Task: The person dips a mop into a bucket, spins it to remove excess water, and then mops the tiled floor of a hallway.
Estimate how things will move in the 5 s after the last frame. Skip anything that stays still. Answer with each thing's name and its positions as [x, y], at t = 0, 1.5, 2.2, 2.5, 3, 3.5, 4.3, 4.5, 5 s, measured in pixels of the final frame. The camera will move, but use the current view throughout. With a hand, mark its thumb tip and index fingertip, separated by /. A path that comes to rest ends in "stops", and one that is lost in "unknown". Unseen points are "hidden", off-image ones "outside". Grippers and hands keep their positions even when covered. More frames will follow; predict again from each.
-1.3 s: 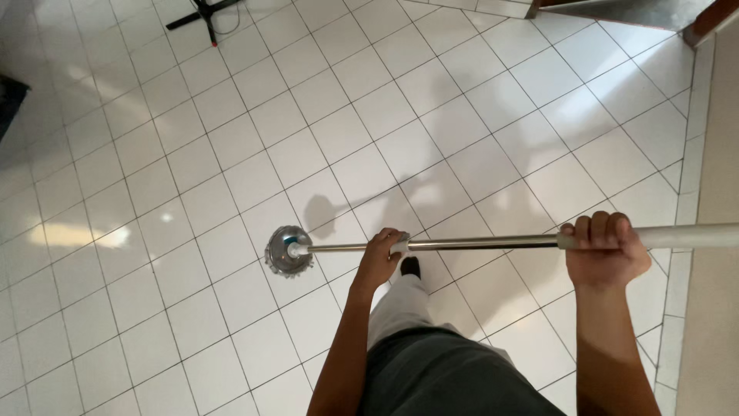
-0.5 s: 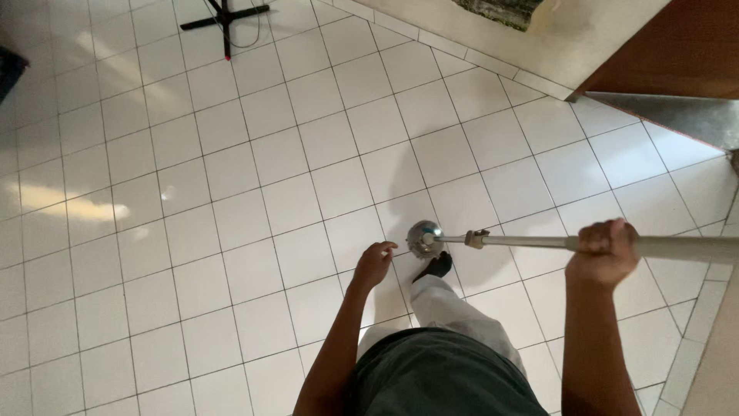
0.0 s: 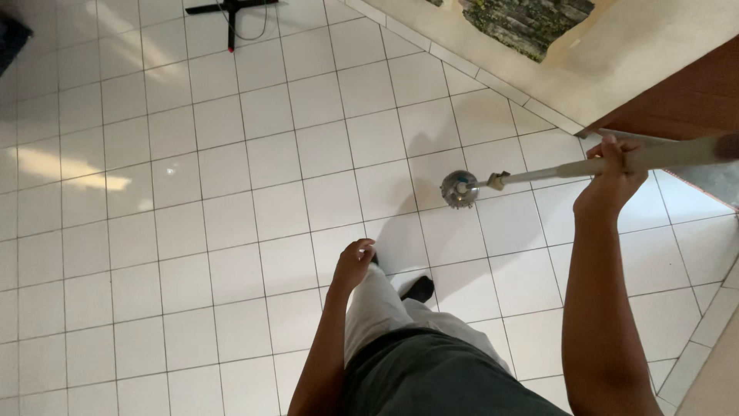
spin mop with round grey head and metal handle: [514, 178] [514, 85] [495, 33] [572, 55] [558, 57] [513, 46] [434, 26] [441, 35] [506, 70]
left hand: [373, 249]/[373, 241] [521, 155]/[517, 149] [499, 97]/[492, 92] [560, 126]/[553, 121] [554, 125]/[542, 120] [531, 112]/[512, 108] [447, 84]/[442, 72] [463, 93]/[456, 85] [512, 131]/[504, 127]
right hand: [611, 139]/[610, 154] [536, 116]/[539, 127] [499, 76]/[506, 76] [557, 84]/[568, 82] [566, 82]/[569, 93] [534, 76]/[545, 80] [455, 74]/[458, 76] [467, 79]/[468, 80] [520, 91]/[517, 90]

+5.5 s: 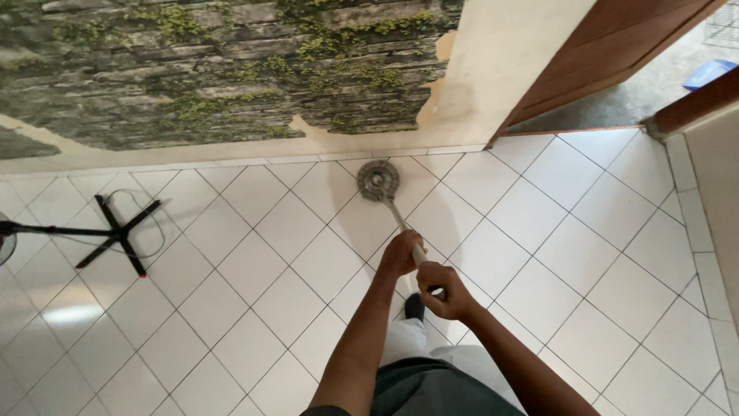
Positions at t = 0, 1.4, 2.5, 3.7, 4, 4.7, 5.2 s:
spin mop with round grey head and metal handle: [395, 213] [446, 199] [663, 207] [698, 223] [685, 210] outside outside
left hand: [426, 253]/[419, 251] [467, 238]/[453, 237] [677, 254]/[661, 258] [699, 282]/[678, 275] [663, 264]/[651, 263] outside [729, 317]/[726, 312]
right hand: [427, 294]/[435, 293] [460, 272]/[467, 273] [731, 266]/outside outside outside outside outside

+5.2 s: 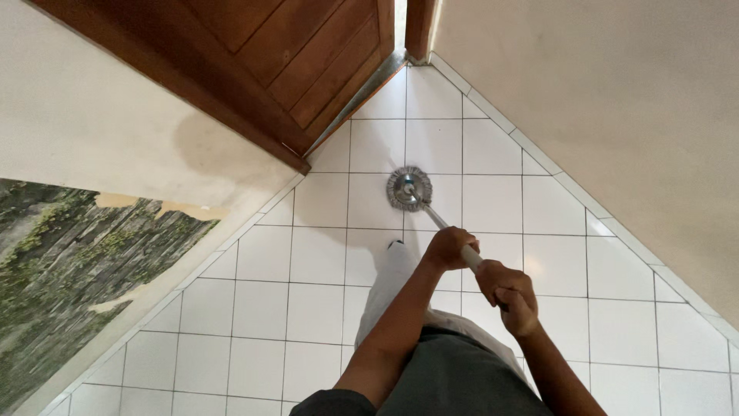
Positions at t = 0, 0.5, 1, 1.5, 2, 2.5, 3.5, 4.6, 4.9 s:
spin mop with round grey head and metal handle: [435, 216] [411, 149] [434, 143] [468, 148] [503, 147] [601, 142] [607, 143] [541, 42] [575, 49]
left hand: [477, 256]/[473, 253] [454, 165]/[448, 173] [490, 175]/[474, 180] [507, 173]/[497, 179] [546, 171]/[532, 172] [634, 167]/[633, 165] [662, 168]/[635, 172] [573, 89]/[553, 82] [613, 89]/[599, 88]
right hand: [499, 290]/[500, 300] [487, 177]/[482, 191] [527, 178]/[527, 188] [544, 184]/[563, 181] [599, 186]/[616, 185] outside [733, 176]/[732, 187] [629, 62]/[639, 78] [696, 36]/[705, 60]

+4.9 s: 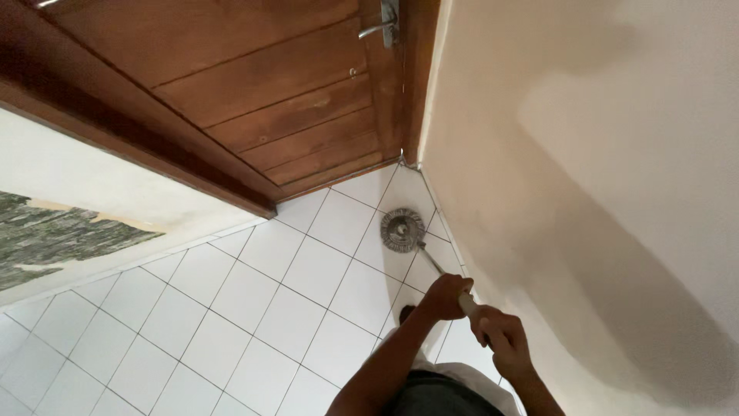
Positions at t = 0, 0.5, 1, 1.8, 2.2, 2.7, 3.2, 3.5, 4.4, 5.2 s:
spin mop with round grey head and metal handle: [433, 261] [420, 232] [509, 331] [471, 271] [488, 313] [447, 335] [401, 339] [403, 382] [240, 330] [226, 368]
left hand: [473, 303]/[463, 296] [439, 279]/[441, 266] [539, 368]/[524, 364] [475, 308]/[479, 292] [524, 340]/[513, 330] [490, 357]/[482, 351] [452, 363]/[447, 349] [459, 370]/[452, 364] [314, 335]/[301, 334] [304, 358]/[296, 360]
right hand: [485, 319]/[488, 343] [455, 308]/[460, 319] outside [504, 362]/[508, 360] [551, 388]/[552, 389] outside [473, 413]/[479, 412] outside [296, 380]/[298, 384] outside

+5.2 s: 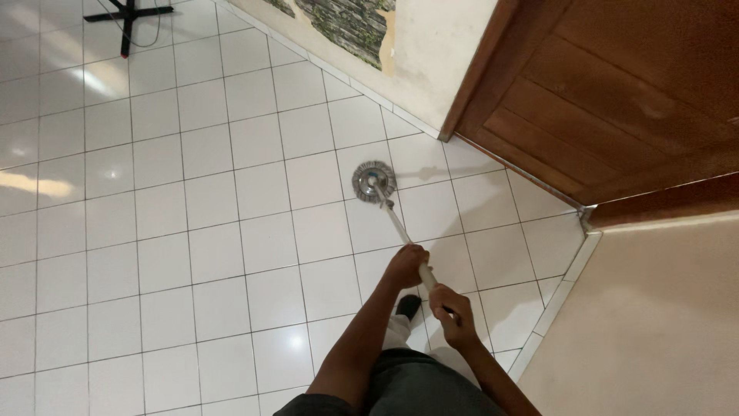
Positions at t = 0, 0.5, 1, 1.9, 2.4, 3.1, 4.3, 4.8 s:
spin mop with round grey head and metal handle: [396, 222] [431, 245] [409, 230] [529, 258] [529, 190] [444, 236] [357, 339] [314, 375]
left hand: [429, 272]/[423, 267] [479, 291]/[475, 283] [440, 276]/[432, 274] [528, 320]/[531, 311] [517, 256]/[500, 246] [475, 275]/[461, 278] [397, 375]/[396, 364] [349, 412]/[347, 400]
right hand: [436, 307]/[443, 312] [519, 299]/[510, 312] [436, 312]/[442, 314] [570, 327]/[560, 342] [528, 275]/[534, 281] [505, 300]/[510, 309] outside outside

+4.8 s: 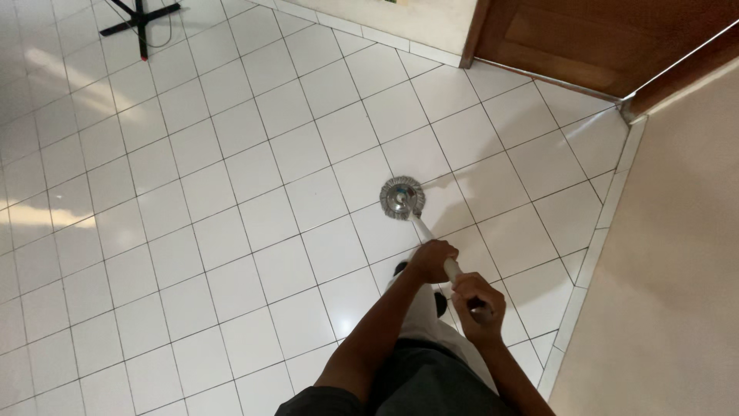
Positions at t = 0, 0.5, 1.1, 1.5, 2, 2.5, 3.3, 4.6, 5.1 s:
spin mop with round grey head and metal handle: [423, 229] [378, 206] [337, 233] [346, 173] [370, 58] [430, 65] [378, 51] [259, 152] [255, 197]
left hand: [456, 275]/[451, 265] [391, 266]/[399, 247] [372, 278]/[365, 272] [373, 230]/[367, 224] [377, 127]/[378, 100] [454, 113]/[440, 114] [400, 101]/[388, 103] [299, 202]/[300, 185] [317, 234]/[317, 224]
right hand: [454, 291]/[460, 297] [377, 303]/[387, 303] [328, 302]/[332, 315] [345, 247]/[347, 252] [377, 117]/[381, 119] [432, 97]/[432, 101] [377, 108]/[384, 103] [279, 213]/[280, 217] [261, 229]/[265, 238]

